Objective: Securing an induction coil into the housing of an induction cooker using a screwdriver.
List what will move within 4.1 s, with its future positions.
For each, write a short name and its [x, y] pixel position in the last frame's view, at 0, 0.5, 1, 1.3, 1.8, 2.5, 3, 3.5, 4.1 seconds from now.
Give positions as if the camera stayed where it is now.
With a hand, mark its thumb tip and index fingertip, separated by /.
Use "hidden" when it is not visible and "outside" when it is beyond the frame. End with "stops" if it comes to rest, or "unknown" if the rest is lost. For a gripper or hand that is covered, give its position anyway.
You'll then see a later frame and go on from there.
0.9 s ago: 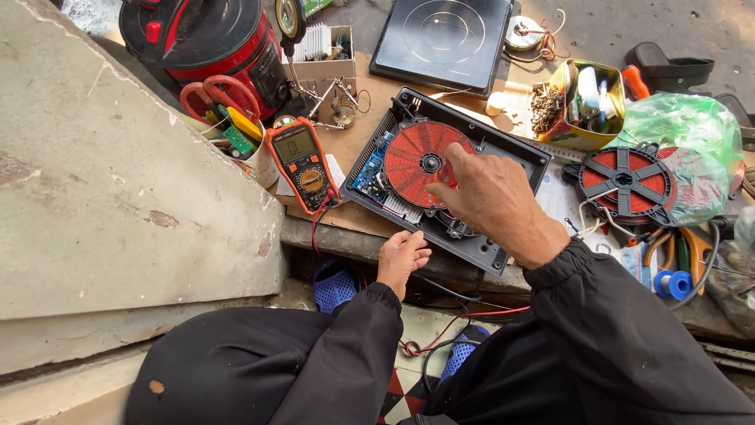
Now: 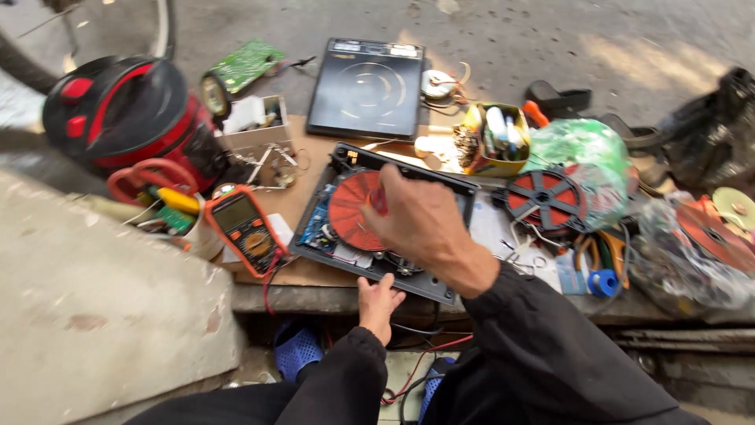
open black induction cooker housing with copper coil: [383, 222] [382, 222] [390, 238] [374, 235] [379, 224] [371, 197] [394, 213] stops
orange-handled screwdriver: [379, 198] [532, 245] [538, 253] [521, 261] [521, 261] [521, 261] [521, 261] [521, 261] hidden
black power cord: [422, 331] [422, 331] [422, 331] [422, 331] [422, 331] [445, 315] [461, 312] stops
left hand: [391, 273]/[373, 277] [388, 273]/[357, 273] [360, 280]/[343, 267] [322, 268]/[301, 248] [338, 271]/[308, 251] [314, 241]/[289, 223] [348, 318]/[344, 307] [354, 199]/[345, 161] [359, 174]/[337, 154]
right hand: [364, 210]/[387, 198] [529, 260]/[544, 266] [538, 275]/[555, 260] [450, 323]/[445, 304] [456, 295]/[449, 286] [435, 340]/[434, 337] [536, 395]/[524, 380] [582, 261]/[578, 223] [479, 243]/[469, 229]

